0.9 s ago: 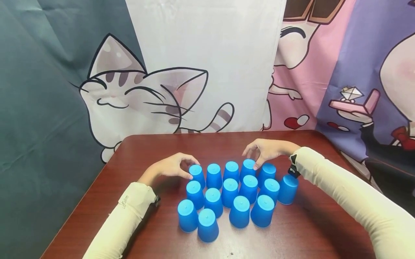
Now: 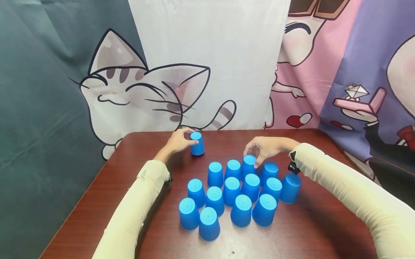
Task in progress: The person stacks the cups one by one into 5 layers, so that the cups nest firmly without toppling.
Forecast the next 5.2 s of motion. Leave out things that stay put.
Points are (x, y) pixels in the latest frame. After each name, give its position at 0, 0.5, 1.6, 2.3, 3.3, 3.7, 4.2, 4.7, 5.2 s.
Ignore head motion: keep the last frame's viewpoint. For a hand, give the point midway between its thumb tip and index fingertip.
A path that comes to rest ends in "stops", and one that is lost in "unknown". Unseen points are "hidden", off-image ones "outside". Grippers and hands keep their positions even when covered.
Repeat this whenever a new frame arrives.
blue plastic cup: (249, 165) (249, 162) (239, 141) (222, 135) (211, 137) stops
left hand: (195, 137) (194, 132) (186, 137) (185, 138) (186, 138) (185, 139) (184, 141) (189, 143) (199, 145)
right hand: (248, 164) (248, 157) (239, 133) (221, 127) (210, 130) (209, 131) (212, 129) (222, 131) (229, 139)

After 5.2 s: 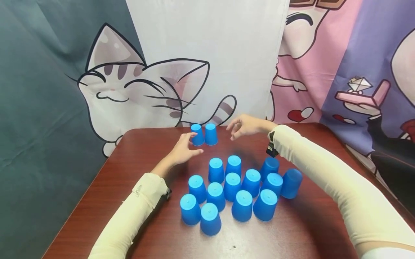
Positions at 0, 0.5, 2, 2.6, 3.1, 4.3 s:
blue plastic cup: (233, 165) (233, 165) (232, 155) (228, 136) (224, 134) (224, 134)
blue plastic cup: (216, 170) (216, 170) (209, 156) stops
left hand: (199, 142) (212, 149) stops
right hand: (229, 136) (230, 155) (232, 148) (227, 129) (224, 127) (231, 128)

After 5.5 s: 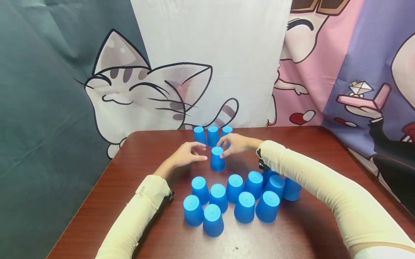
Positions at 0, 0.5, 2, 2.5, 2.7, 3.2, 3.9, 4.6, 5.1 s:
blue plastic cup: (217, 159) (227, 153) (241, 137) stops
blue plastic cup: (200, 189) (200, 189) (200, 189) (200, 189) (200, 189) (201, 189) (201, 189) (202, 184) (207, 173)
blue plastic cup: (269, 174) (269, 174) (269, 174) (269, 174) (269, 174) (269, 174) (269, 174) (269, 174) (277, 168)
left hand: (205, 152) (204, 154) (202, 179) (201, 181) (202, 181) (201, 185) (201, 185) (202, 177) (207, 166)
right hand: (218, 152) (228, 146) (243, 130) (244, 130) (244, 130) (245, 131) (253, 136) (267, 150) (276, 161)

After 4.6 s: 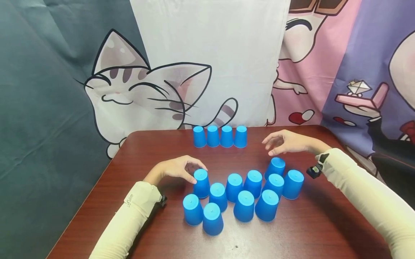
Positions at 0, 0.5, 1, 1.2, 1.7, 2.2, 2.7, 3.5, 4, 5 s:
blue plastic cup: (202, 183) (206, 172) (207, 160) (210, 156) (213, 155) (214, 155) (214, 154) (214, 154) (211, 152) (207, 132)
blue plastic cup: (276, 168) (275, 167) (272, 164) (268, 159) (262, 142) (257, 138) stops
left hand: (202, 176) (206, 166) (208, 153) (210, 150) (213, 147) (213, 148) (213, 148) (211, 150) (209, 147) (204, 127)
right hand: (266, 150) (275, 160) (274, 157) (271, 150) (265, 133) (260, 130) (258, 129) (266, 133) (275, 144) (289, 172)

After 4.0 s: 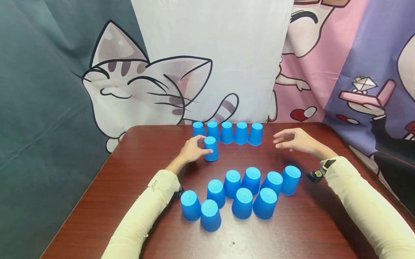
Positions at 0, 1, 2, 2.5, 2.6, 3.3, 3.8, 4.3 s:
blue plastic cup: (211, 149) (206, 128) (203, 116) stops
blue plastic cup: (290, 180) (290, 180) (290, 180) (290, 178) (290, 176) (279, 150) (267, 139) (255, 129)
left hand: (209, 144) (203, 124) (199, 110) (199, 110) (199, 111) (199, 115) (198, 117) (195, 119)
right hand: (275, 142) (289, 170) (291, 178) (291, 175) (291, 173) (283, 147) (272, 136) (259, 125)

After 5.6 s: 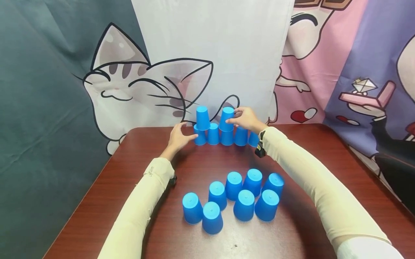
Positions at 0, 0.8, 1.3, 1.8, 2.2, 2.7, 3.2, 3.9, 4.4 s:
blue plastic cup: (253, 182) (253, 182) (253, 182) (253, 182) (253, 182) (253, 182) (253, 182) (252, 181) (250, 169)
left hand: (190, 128) (190, 129) (190, 133) (195, 135) (203, 138) (217, 149) (231, 167) (236, 177) (236, 175)
right hand: (229, 116) (222, 114) (222, 115) (229, 119) (234, 134) (249, 153) (252, 169) (253, 177) (251, 164)

